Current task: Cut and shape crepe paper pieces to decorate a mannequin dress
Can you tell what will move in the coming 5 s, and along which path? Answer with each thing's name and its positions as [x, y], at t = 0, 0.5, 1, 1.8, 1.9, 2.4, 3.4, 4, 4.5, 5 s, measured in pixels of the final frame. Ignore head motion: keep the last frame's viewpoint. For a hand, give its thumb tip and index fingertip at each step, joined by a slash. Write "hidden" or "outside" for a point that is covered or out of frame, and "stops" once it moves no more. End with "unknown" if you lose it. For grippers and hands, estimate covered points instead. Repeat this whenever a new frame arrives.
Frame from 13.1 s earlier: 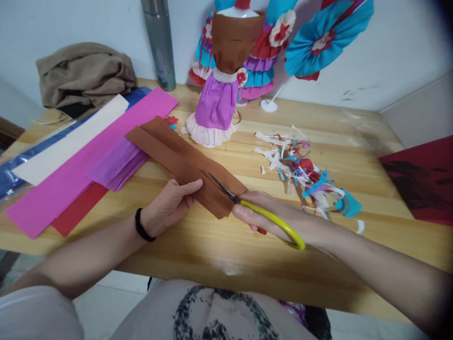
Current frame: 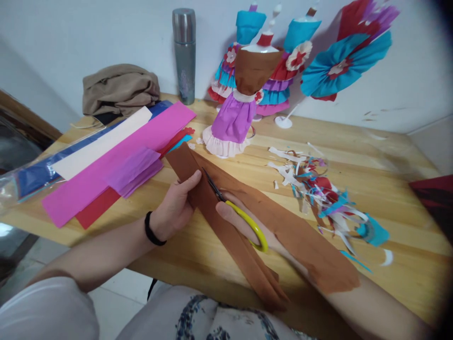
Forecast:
scissors with yellow and red handles: hidden [231, 207] [235, 211] [228, 203] [227, 202] [227, 204] [227, 200] [225, 197] [229, 198] [232, 194]
narrow brown crepe paper strip: [287, 227] [283, 229] [289, 227] [272, 208] [271, 206] [266, 208] [266, 204] [264, 200] [268, 204] [271, 194]
left hand: [203, 170]/[203, 163] [195, 162]/[198, 160] [197, 163]/[202, 161] [198, 167]/[204, 162] [197, 168]/[204, 164] [196, 163]/[199, 159] [199, 167]/[202, 166] [199, 166]/[201, 164] [199, 163]/[200, 163] [198, 162]/[199, 161]

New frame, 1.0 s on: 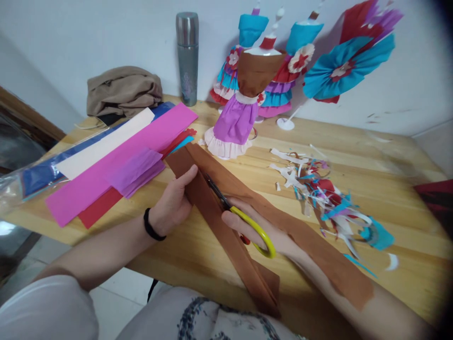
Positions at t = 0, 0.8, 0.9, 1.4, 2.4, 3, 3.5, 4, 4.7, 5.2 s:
scissors with yellow and red handles: [236, 212] [230, 204] [228, 203] [229, 205] [228, 201] [226, 198] [231, 199] [234, 195] [233, 192] [234, 190]
narrow brown crepe paper strip: [292, 229] [275, 210] [273, 207] [268, 209] [269, 205] [266, 201] [270, 205] [271, 195] stops
left hand: [199, 163]/[204, 162] [200, 168]/[205, 162] [199, 168]/[206, 164] [198, 164]/[201, 160] [201, 168]/[204, 166] [201, 166]/[203, 165] [201, 164]/[201, 164] [200, 163]/[201, 161] [203, 167]/[208, 171] [202, 165]/[206, 166]
right hand: [214, 213]/[212, 212] [212, 204]/[221, 213] [209, 204]/[219, 213] [211, 207]/[228, 215] [208, 200]/[227, 211] [206, 196]/[227, 207] [213, 199]/[224, 212] [216, 193]/[225, 208] [217, 189]/[221, 204] unknown

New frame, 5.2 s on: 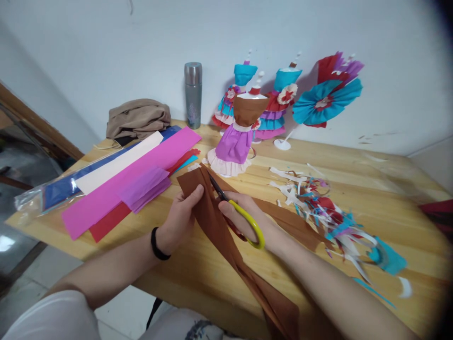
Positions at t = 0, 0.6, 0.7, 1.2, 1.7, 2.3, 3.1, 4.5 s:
scissors with yellow and red handles: [235, 206] [235, 204] [234, 203] [241, 208] [242, 219] [230, 223] [226, 227] [251, 202]
left hand: [207, 183]/[210, 184] [210, 185]/[213, 193] [210, 185]/[214, 194] [201, 177]/[206, 182] [201, 176]/[204, 181] [196, 174]/[199, 176] [197, 174]/[198, 177] [202, 175]/[206, 182]

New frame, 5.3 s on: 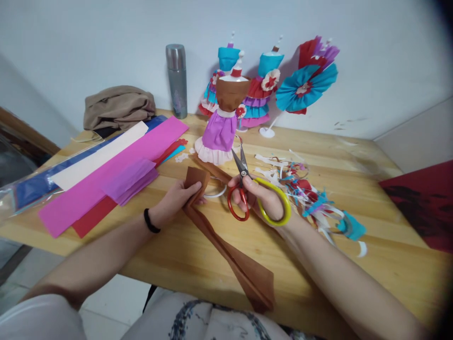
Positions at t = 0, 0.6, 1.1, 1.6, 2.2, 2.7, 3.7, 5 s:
scissors with yellow and red handles: [251, 185] [248, 201] [238, 205] [253, 199] [262, 209] [277, 241] [297, 215] [306, 192]
wide brown crepe paper strip: [221, 246] [204, 255] [206, 262] [211, 265] [223, 252] [220, 246] [216, 239] hidden
left hand: [207, 183]/[205, 195] [214, 198]/[215, 202] [214, 198]/[211, 205] [217, 199]/[213, 210] [235, 188]/[234, 199] [232, 187]/[234, 197] [225, 174]/[226, 184] unknown
right hand: [240, 176]/[230, 187] [240, 180]/[233, 196] [228, 189]/[218, 200] [248, 182]/[236, 192] [258, 191]/[244, 199] [267, 229]/[255, 223] [272, 202]/[267, 200] [324, 167]/[263, 174]

